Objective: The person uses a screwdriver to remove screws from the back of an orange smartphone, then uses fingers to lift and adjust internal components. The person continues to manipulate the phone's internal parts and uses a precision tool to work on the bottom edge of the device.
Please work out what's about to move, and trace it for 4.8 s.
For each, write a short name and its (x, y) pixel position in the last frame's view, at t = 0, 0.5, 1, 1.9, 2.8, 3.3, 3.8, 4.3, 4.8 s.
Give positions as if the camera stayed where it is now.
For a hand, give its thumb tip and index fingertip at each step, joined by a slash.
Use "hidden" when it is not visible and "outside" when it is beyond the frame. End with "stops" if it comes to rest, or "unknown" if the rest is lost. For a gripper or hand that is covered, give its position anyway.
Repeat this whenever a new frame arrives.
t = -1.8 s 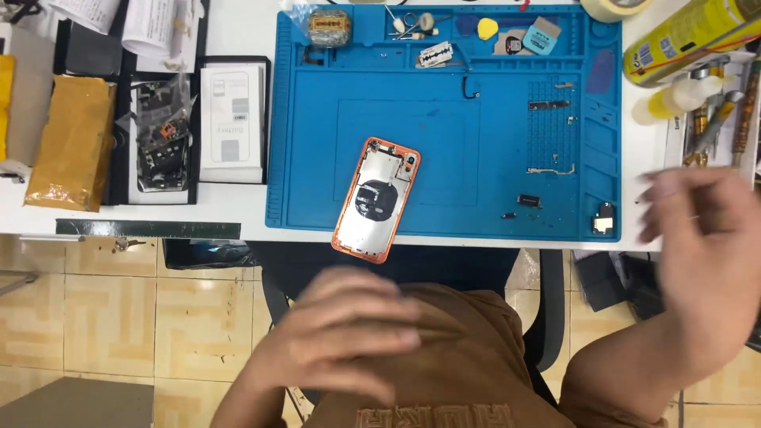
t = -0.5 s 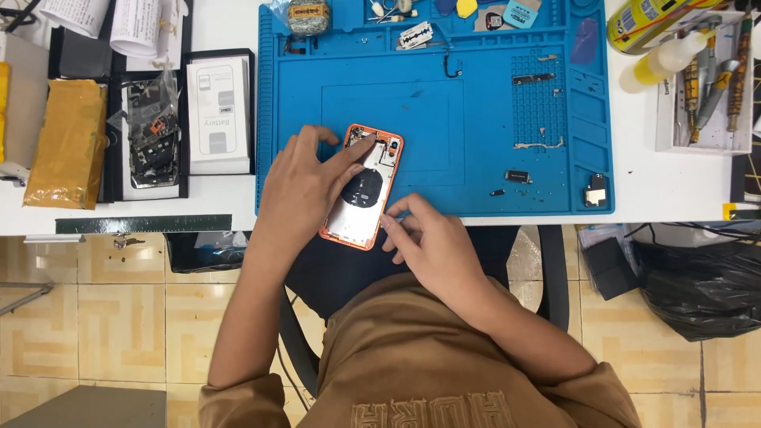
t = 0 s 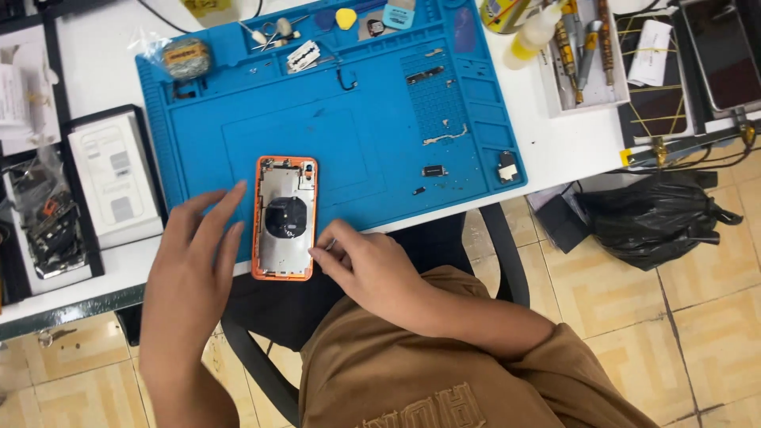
orange smartphone housing: (285, 219) (266, 227) (285, 206) (197, 169) (175, 165) (170, 174) (193, 168) stops
small black flex cable: (344, 82) (344, 82) (344, 82) (344, 82) (346, 79) (271, 199) (272, 202) (267, 200) (263, 200)
left hand: (239, 231)/(241, 185) (266, 290)/(259, 279) (306, 273)/(259, 258) (260, 235)/(203, 173) (254, 228)/(187, 173) (245, 228)/(215, 217) (257, 229)/(230, 203) stops
right hand: (313, 255)/(324, 254) (299, 274)/(303, 236) (342, 193)/(336, 161) (320, 64)/(329, 41) (324, 68)/(327, 28) (252, 181)/(231, 153) (252, 182)/(230, 153) (247, 177)/(224, 154) (234, 180)/(215, 153)

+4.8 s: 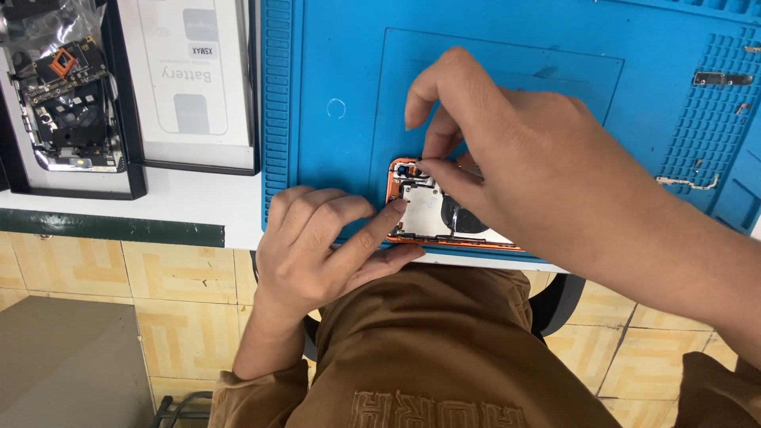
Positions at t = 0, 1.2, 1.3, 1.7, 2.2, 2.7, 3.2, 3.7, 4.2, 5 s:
orange smartphone housing: (461, 206) (466, 209) (466, 211) (466, 215) (481, 220) (486, 221) (486, 223) (487, 221) (477, 222) (469, 223)
left hand: (422, 246)/(400, 204) (405, 205)/(388, 195) (406, 206)/(387, 195) (404, 207)/(388, 197) (410, 206)/(400, 198) (411, 200)/(403, 203) (416, 202)/(415, 188) (404, 200)/(400, 183) (395, 199)/(396, 188) (401, 231)/(398, 220)
right hand: (428, 170)/(426, 122) (450, 205)/(440, 152) (441, 199)/(431, 154) (439, 195)/(432, 172) (465, 187)/(461, 142) (451, 196)/(446, 139) (442, 186)/(431, 138) (441, 176)/(444, 163) (430, 175)/(447, 170) (426, 172)/(454, 180)

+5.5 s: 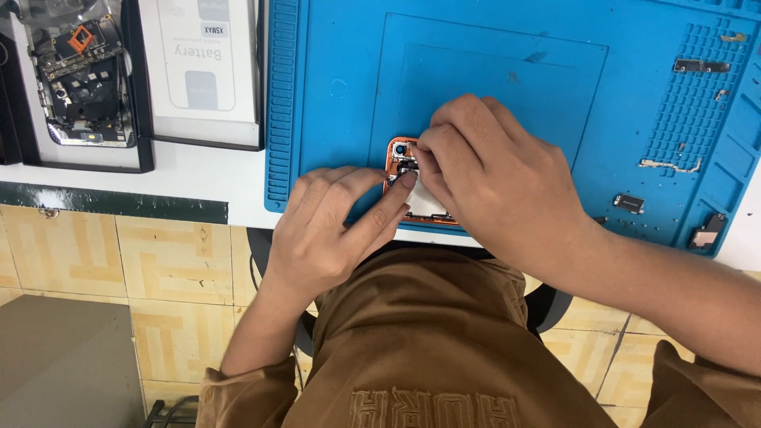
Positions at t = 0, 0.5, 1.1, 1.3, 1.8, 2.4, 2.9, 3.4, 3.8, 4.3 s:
orange smartphone housing: (452, 184) (452, 186) (462, 183) (461, 182) (462, 179) (467, 184) (476, 183) (478, 185) (480, 187) (485, 188)
small black flex cable: (408, 165) (408, 166) (420, 162) (420, 162) (423, 159) (421, 163) (430, 162) (433, 163) (435, 164) (442, 165)
left hand: (401, 199)/(410, 176) (404, 201)/(404, 173) (412, 198)/(408, 169) (413, 197)/(409, 167) (408, 190)/(411, 166) (427, 211)/(410, 169) (437, 213)/(419, 166) (441, 216)/(427, 170) (447, 230)/(435, 171) (457, 223)/(444, 148)
right hand: (419, 142)/(439, 150) (412, 143)/(437, 149) (466, 157)/(450, 134) (486, 154)/(440, 151) (482, 156)/(442, 140) (502, 152)/(425, 137) (488, 168)/(454, 151) (486, 167)/(456, 151) (490, 164)/(456, 153) (487, 169)/(463, 156)

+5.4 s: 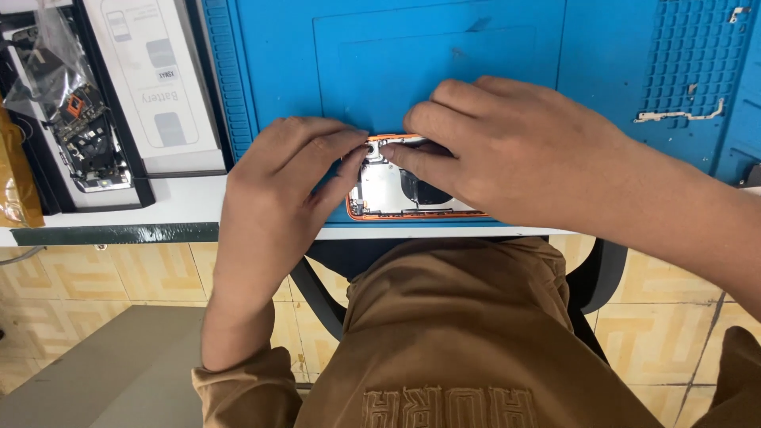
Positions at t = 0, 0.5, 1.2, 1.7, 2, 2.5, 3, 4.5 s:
small black flex cable: (378, 160) (379, 159) (379, 158) (377, 159) (380, 157) (380, 157) (377, 158) (360, 172)
left hand: (364, 153)/(361, 138) (365, 142)/(361, 135) (362, 144)/(363, 134) (362, 143)/(362, 136) (367, 160)/(369, 127) (381, 175)/(370, 131) (373, 177)/(366, 141) (375, 237)/(315, 142)
right hand: (435, 160)/(392, 142) (445, 158)/(392, 139) (443, 154)/(395, 139) (444, 156)/(393, 140) (440, 154)/(395, 140) (441, 154)/(393, 139) (443, 152)/(393, 139) (438, 256)/(367, 152)

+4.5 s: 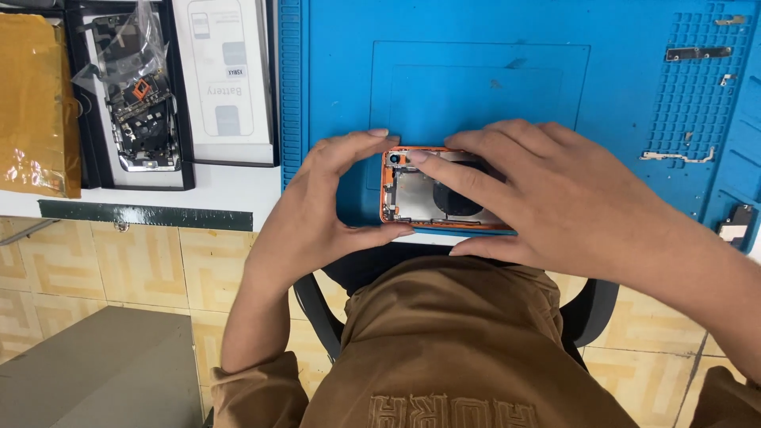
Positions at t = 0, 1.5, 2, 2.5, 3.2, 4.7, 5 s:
orange smartphone housing: (455, 190) (457, 186) (482, 198) (491, 208) (499, 231) (485, 243) (472, 240)
small black flex cable: (407, 170) (414, 169) (438, 174) (467, 180) (488, 197) hidden hidden
left hand: (410, 232)/(379, 137) (415, 233)/(391, 148) (422, 235)/(407, 141) (432, 238)/(414, 131) (433, 248)/(434, 165) (408, 237)/(400, 167) (399, 236)/(384, 158)
right hand: (462, 256)/(418, 153) (445, 233)/(411, 176) (480, 239)/(459, 172) (481, 245)/(487, 187) outside outside unknown

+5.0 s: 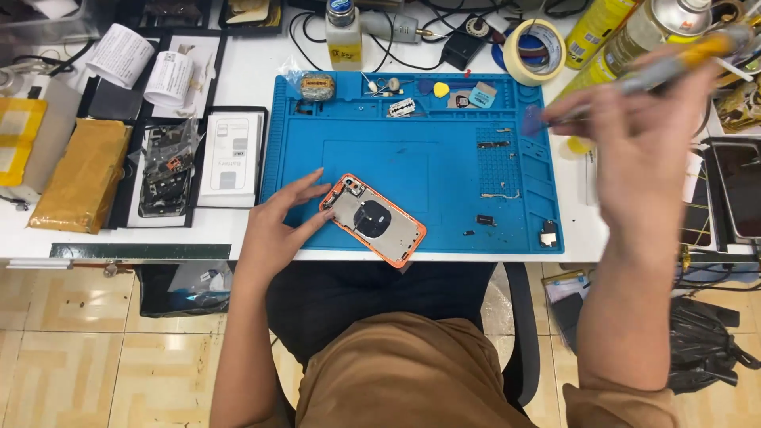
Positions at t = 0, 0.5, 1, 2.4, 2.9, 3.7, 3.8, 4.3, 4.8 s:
orange smartphone housing: (372, 220) (368, 219) (366, 219) (350, 222) (350, 222) (350, 222) (350, 222) (350, 222) (365, 216)
gray and orange precision screwdriver: (648, 75) (441, 85) (448, 80) (473, 248) (475, 252) (490, 264) (489, 262) (501, 245) (498, 224)
left hand: (329, 218)/(319, 170) (327, 219)/(315, 170) (322, 217)/(309, 173) (374, 307)/(361, 297) (373, 308)/(356, 293) (372, 300)/(357, 289) (376, 299)/(358, 288) (364, 294)/(331, 257) (384, 253)/(380, 244)
right hand: (611, 82)/(638, 57) (424, 96)/(436, 82) (429, 91)/(443, 74) (447, 260)/(541, 208) (452, 265)/(548, 220) (460, 267)/(578, 245) (459, 268)/(577, 243) (481, 241)/(587, 225) (481, 210)/(562, 211)

